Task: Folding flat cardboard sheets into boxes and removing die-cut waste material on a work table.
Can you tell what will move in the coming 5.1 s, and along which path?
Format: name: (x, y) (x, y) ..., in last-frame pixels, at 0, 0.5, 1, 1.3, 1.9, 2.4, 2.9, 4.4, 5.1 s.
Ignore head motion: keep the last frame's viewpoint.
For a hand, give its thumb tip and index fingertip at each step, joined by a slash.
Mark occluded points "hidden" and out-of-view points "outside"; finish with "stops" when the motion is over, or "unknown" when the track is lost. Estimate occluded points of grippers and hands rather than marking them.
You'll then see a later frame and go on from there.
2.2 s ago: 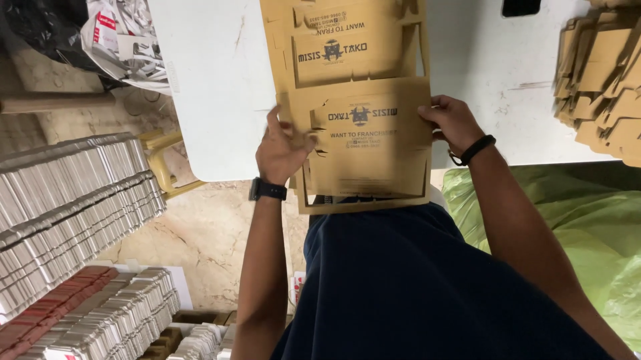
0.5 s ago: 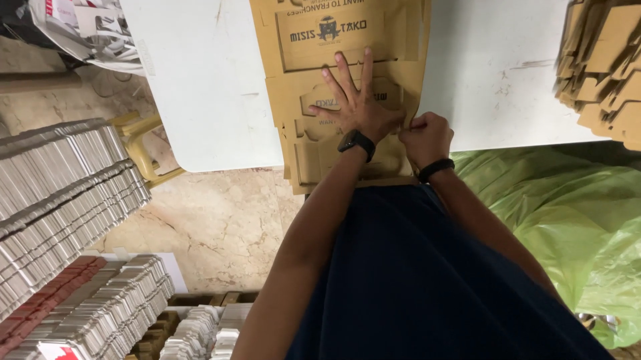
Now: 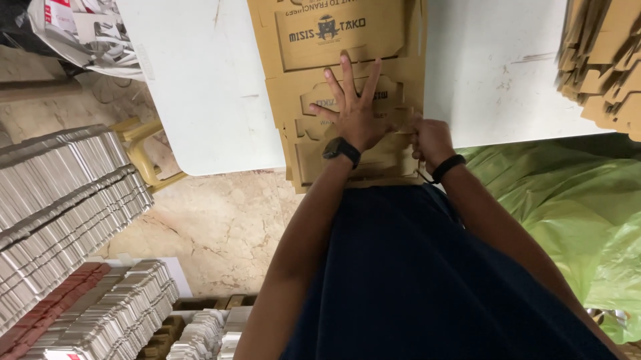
brown cardboard waste frame: (340, 74) (345, 69) (345, 73) (344, 71) (342, 72) (359, 62) (359, 57) (144, 122) (194, 58)
left hand: (396, 128)/(375, 59) (395, 127)/(378, 58) (395, 100)/(355, 50) (395, 99)/(353, 48) (393, 98)/(354, 47) (368, 85)/(336, 41) (321, 95)/(300, 55) (58, 183)/(18, 155) (140, 85)/(126, 60)
right hand: (411, 118)/(415, 130) (415, 116)/(424, 127) (410, 105)/(415, 112) (410, 89)/(409, 105) (412, 87)/(422, 98) (429, 85)/(432, 96) (439, 79)/(440, 94) (162, 142)/(154, 97) (213, 67)/(218, 42)

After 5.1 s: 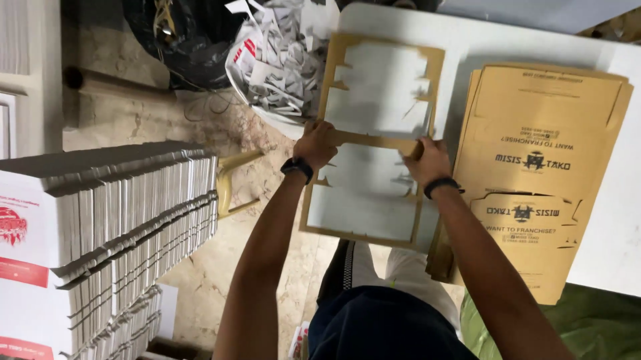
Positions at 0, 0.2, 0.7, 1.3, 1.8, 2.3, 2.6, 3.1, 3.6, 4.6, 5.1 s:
printed cardboard box blanks: (519, 240) (519, 240) (519, 240) (520, 243) (516, 243) (532, 254) (556, 264) (609, 287) (607, 273) outside outside
left hand: (333, 153)/(331, 131) (337, 153)/(335, 130) (335, 150)/(332, 121) (489, 284)/(478, 250) (503, 264)/(478, 246) (512, 272)/(493, 260) (542, 283)/(527, 273) (565, 297)/(554, 279) (566, 297)/(551, 282) outside (560, 256)/(554, 236)
right hand: (407, 160)/(418, 142) (406, 159)/(417, 142) (407, 160)/(419, 139) (570, 270)/(588, 260) (565, 280)/(583, 263) (572, 303)/(595, 262) (600, 289)/(598, 269) (629, 296)/outside (604, 290)/(620, 273) outside outside

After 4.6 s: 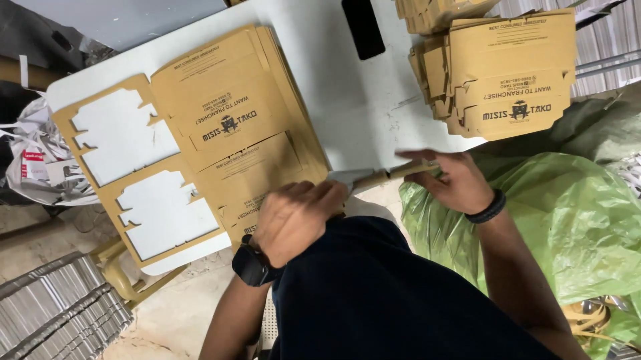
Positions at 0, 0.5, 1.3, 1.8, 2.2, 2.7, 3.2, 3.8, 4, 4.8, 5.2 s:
printed cardboard box blanks: (376, 178) (515, 62) (397, 139) (397, 139) (397, 139) (397, 139) hidden hidden hidden hidden hidden
printed cardboard box blanks: (252, 188) (252, 188) (271, 186) (271, 185) (270, 183) (273, 183) (267, 184) (261, 186) (258, 188) (262, 185) (256, 186)
brown cardboard waste frame: (240, 151) (240, 151) (248, 140) (249, 139) (249, 136) (251, 138) (249, 145) (246, 145) (243, 146) (244, 143) (234, 145)
left hand: (330, 192)/(335, 194) (217, 200)/(195, 189) (250, 227)/(231, 226) (248, 227)/(218, 219) (214, 220)/(218, 214) (226, 213)/(227, 211) (227, 212)/(229, 215) (214, 214)/(220, 217) (209, 214)/(217, 216) (227, 236)/(224, 236) (207, 235)/(206, 242)
right hand: (407, 178)/(399, 155) (542, 85)/(536, 78) (329, 172)/(330, 162) (305, 191)/(316, 167) (307, 191)/(316, 169) (308, 192)/(315, 169) (227, 228)/(235, 236) (210, 224)/(224, 232) (211, 225)/(222, 233) (222, 240)/(237, 240) (230, 235)/(241, 236)

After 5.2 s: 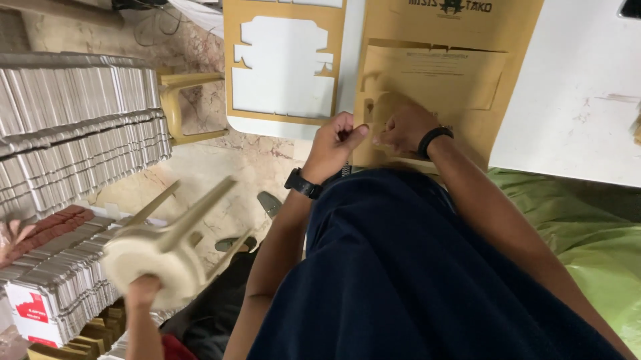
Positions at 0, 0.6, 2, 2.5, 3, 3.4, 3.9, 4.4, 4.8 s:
printed cardboard box blanks: (429, 100) (432, 109) (440, 108) (433, 110) (433, 111) (452, 108) (459, 90) (453, 96) (485, 102)
brown cardboard waste frame: (441, 36) (448, 39) (447, 41) (442, 42) (447, 43) (462, 41) (548, 41) (524, 37) (550, 32)
left hand: (363, 126)/(355, 133) (384, 124)/(384, 123) (476, 147)/(490, 114) (475, 147)/(473, 124) (472, 145)/(472, 123) (472, 173)/(464, 148) outside/(607, 27) (631, 29)/(588, 26) (619, 26)/(605, 18)
right hand: (382, 139)/(398, 147) (490, 129)/(496, 135) (493, 114)/(493, 116) (487, 113)/(485, 119) (507, 111)/(505, 120) (537, 89)/(520, 106) (439, 106)/(444, 77) (428, 115)/(436, 71) (482, 129)/(472, 121)

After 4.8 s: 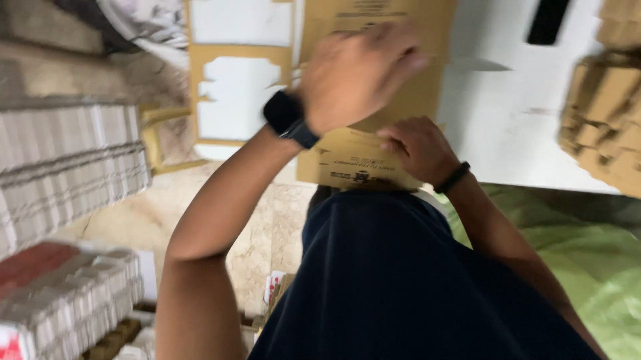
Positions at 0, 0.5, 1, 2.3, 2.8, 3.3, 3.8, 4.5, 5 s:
printed cardboard box blanks: (386, 118) outside hidden (569, 148) (569, 148) hidden hidden hidden hidden
brown cardboard waste frame: (373, 62) (427, 68) (432, 46) (420, 79) (368, 74) (366, 77) (367, 74) (370, 76) (387, 73)
left hand: (415, 56)/(406, 51) (416, 135)/(401, 137) (436, 139)/(425, 140) (339, 135)/(335, 135) (331, 130)/(330, 128) (334, 115)/(324, 124) (325, 115)/(320, 119) (331, 89)/(323, 98) (339, 92)/(328, 96)
right hand: (387, 141)/(380, 135) outside unknown

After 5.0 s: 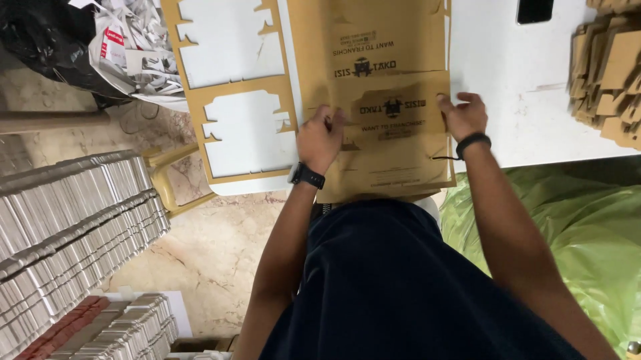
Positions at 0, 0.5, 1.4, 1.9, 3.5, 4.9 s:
brown cardboard waste frame: (386, 86) (384, 89) (380, 89) (380, 93) outside (154, 73)
left hand: (343, 115)/(332, 120) (418, 111)/(385, 73) (432, 138)/(394, 76) (425, 133)/(390, 79) unknown
right hand: (444, 97)/(458, 98) (432, 114)/(437, 112) (430, 149)/(441, 121) (429, 160)/(440, 131) (472, 98)/(491, 71) (232, 83)/(219, 37)

